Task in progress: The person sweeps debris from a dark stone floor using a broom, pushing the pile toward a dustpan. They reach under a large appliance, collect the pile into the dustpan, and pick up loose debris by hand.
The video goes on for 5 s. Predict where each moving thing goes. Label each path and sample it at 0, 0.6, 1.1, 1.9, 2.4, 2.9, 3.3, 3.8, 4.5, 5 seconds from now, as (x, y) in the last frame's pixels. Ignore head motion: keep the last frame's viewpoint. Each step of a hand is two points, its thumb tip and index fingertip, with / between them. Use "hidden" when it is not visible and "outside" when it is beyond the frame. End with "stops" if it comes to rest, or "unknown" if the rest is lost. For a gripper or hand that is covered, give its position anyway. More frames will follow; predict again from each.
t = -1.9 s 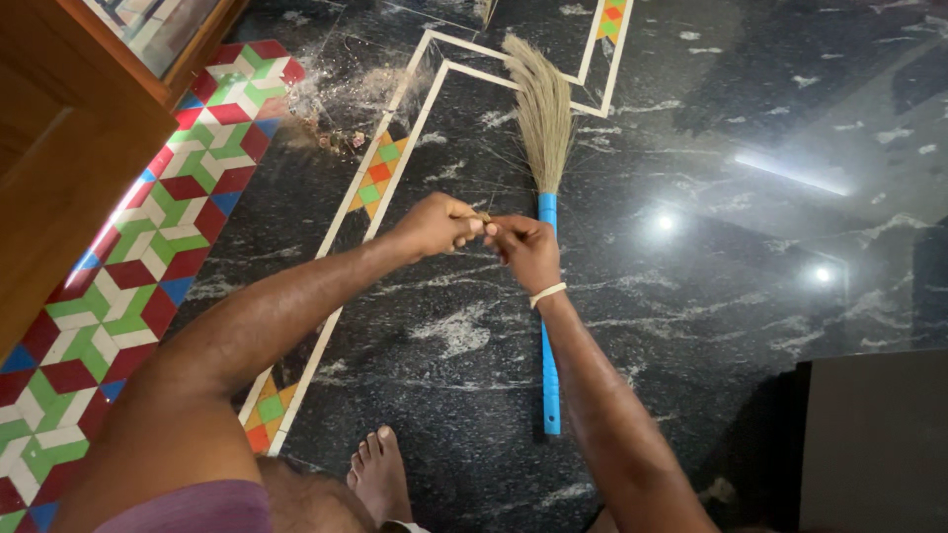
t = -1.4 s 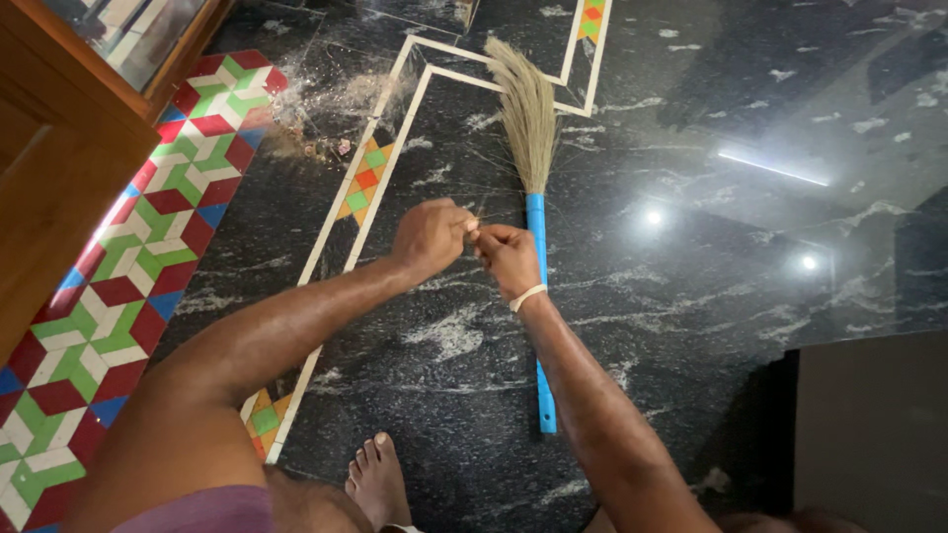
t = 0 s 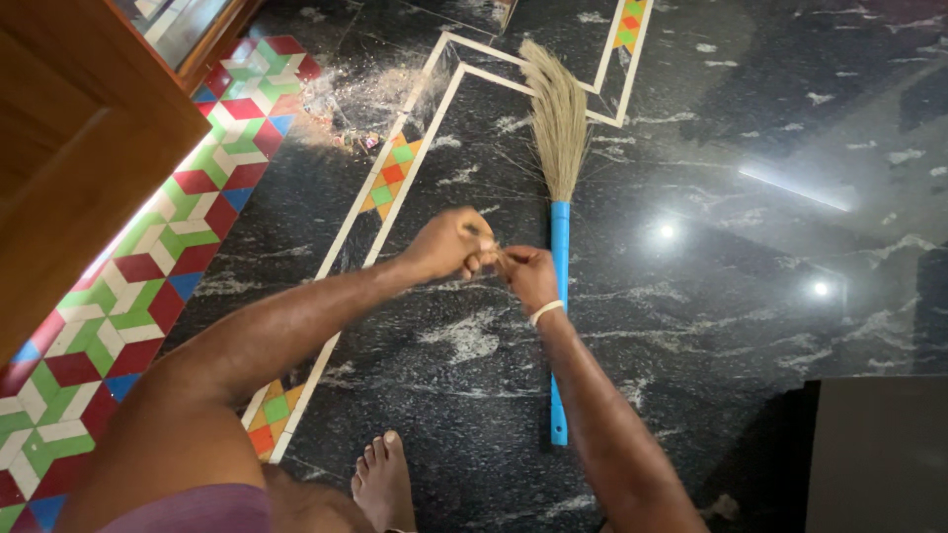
grass broom with blue handle: (561, 216) (561, 216) (561, 216) (561, 216) (561, 216) (561, 216) (561, 216) (561, 210) (609, 284) (564, 275)
green plastic dustpan: hidden hidden hidden hidden outside (401, 213) (439, 236) (342, 251) (304, 170) (263, 168)
left hand: (488, 243)/(489, 246) (496, 251)/(495, 251) (324, 78)/(305, 41) outside outside (417, 250)/(434, 223) (397, 255)/(376, 201) (300, 252)/(285, 241) (262, 190)/(238, 179) (225, 193)/(206, 173)
right hand: (496, 254)/(490, 259) (485, 253)/(482, 256) (470, 235)/(466, 228) (455, 338)/(474, 276) (450, 333)/(472, 272) (487, 238)/(462, 244) (506, 253)/(494, 251) (530, 287)/(568, 269) (653, 351)/(664, 334) (622, 304)/(629, 291)

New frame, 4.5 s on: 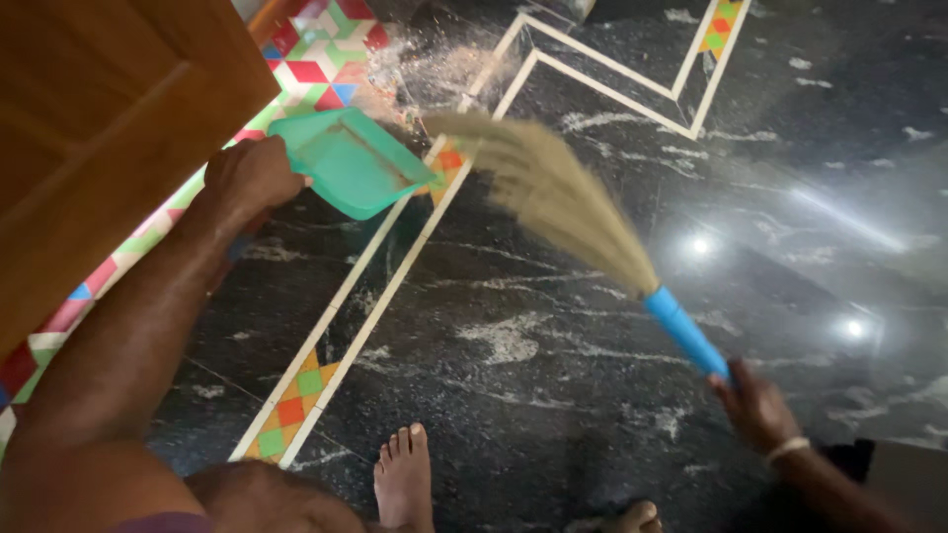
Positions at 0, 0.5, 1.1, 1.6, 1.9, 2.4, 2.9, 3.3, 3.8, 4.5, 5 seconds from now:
grass broom with blue handle: (664, 306) (613, 290) (531, 274) (458, 255) (431, 164) (672, 137) (557, 202) (582, 141) (530, 166) (534, 139) (553, 209)
green plastic dustpan: (353, 161) (308, 154) (282, 165) (215, 115) (247, 138) (369, 192) (385, 190) (359, 146) (362, 131) (358, 143) (356, 153)
pile of dust and debris: (422, 86) (422, 86) (422, 86) (422, 86) (422, 86) (422, 86) (422, 86) (422, 86) (422, 86) (370, 74) (373, 98)
left hand: (308, 181)/(282, 166) (267, 179)/(247, 156) (226, 190)/(193, 193) (170, 152)/(127, 140) (197, 159)/(179, 151) (327, 208)/(290, 190) (362, 222)/(332, 201) (339, 175)/(298, 156) (342, 162)/(308, 154) (339, 171)/(308, 161) (346, 174)/(295, 154)
right hand: (711, 387)/(724, 370) (681, 332)/(687, 317) (597, 309)/(602, 285) (519, 293)/(528, 286) (467, 212)/(485, 218) (692, 213)/(707, 234) (573, 272)/(591, 263) (601, 211)/(616, 196) (571, 248)/(577, 224) (593, 195)/(590, 158) (616, 279)/(616, 237)

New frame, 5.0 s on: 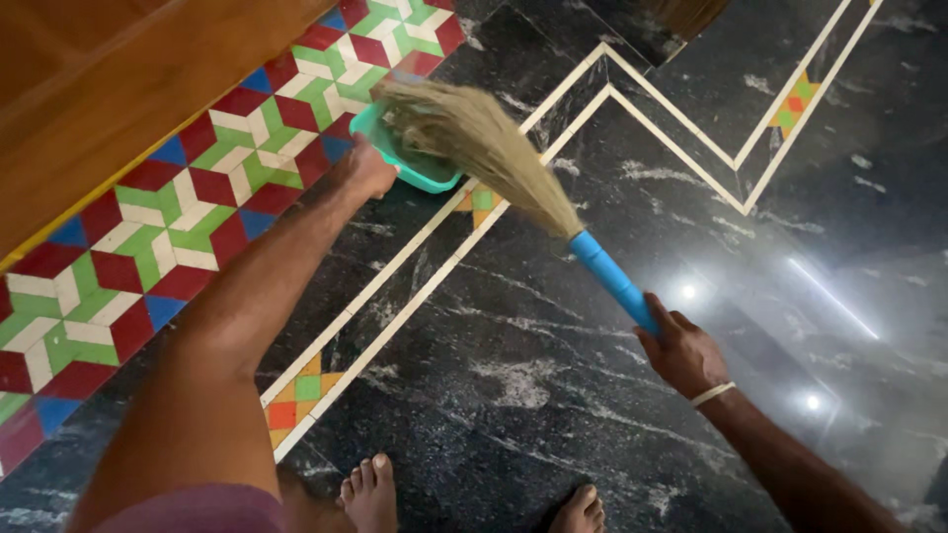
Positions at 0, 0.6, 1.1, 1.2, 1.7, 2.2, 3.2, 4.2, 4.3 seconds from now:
grass broom with blue handle: (587, 249) (659, 233) (678, 251) (685, 244) (611, 188) (553, 149) (609, 188) (573, 216) (566, 222)
green plastic dustpan: (410, 148) (429, 127) (459, 107) (438, 116) (293, 194) (281, 199) (320, 171) (364, 195) (362, 195)
pile of dust and debris: (449, 102) (440, 123) (450, 140) (428, 148) (282, 211) (270, 214) (305, 183) (355, 212) (354, 212)
left hand: (395, 166)/(351, 135) (399, 181)/(363, 135) (420, 176)/(393, 129) (397, 184)/(370, 138) (235, 226)/(203, 181) (223, 235)/(198, 197) (257, 195)/(250, 172) (322, 215)/(313, 230) (323, 217)/(313, 231)
right hand: (637, 334)/(646, 292) (663, 323)/(686, 300) (671, 330)/(691, 315) (676, 321)/(700, 308) (631, 275)/(646, 253) (581, 217)/(594, 199) (670, 257)/(673, 221) (612, 300)/(623, 262) (610, 296)/(619, 259)

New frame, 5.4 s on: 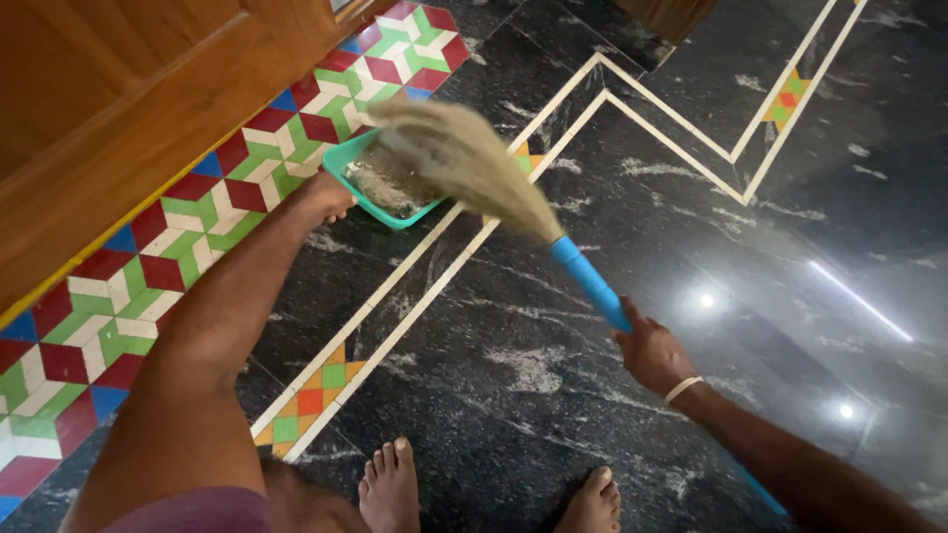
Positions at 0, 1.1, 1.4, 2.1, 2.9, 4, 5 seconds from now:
grass broom with blue handle: (569, 255) (525, 180) (648, 211) (566, 281) (582, 250) (622, 265) (663, 240)
green plastic dustpan: (388, 178) (297, 239) (342, 222) (371, 214) (368, 203) (394, 95) (331, 172)
pile of dust and debris: (384, 185) (291, 250) (337, 228) (365, 226) (364, 214) (394, 128) (334, 202)
left hand: (355, 197)/(348, 201) (232, 267)/(233, 263) (281, 246)/(282, 231) (336, 243)/(326, 253) (331, 245)/(326, 248) (387, 183)/(374, 175) (330, 247)/(315, 239)
right hand: (618, 334)/(626, 295) (600, 219)/(584, 187) (692, 285)/(696, 251) (617, 360)/(620, 319) (616, 324)/(625, 297) (629, 340)/(639, 334) (649, 315)/(663, 320)

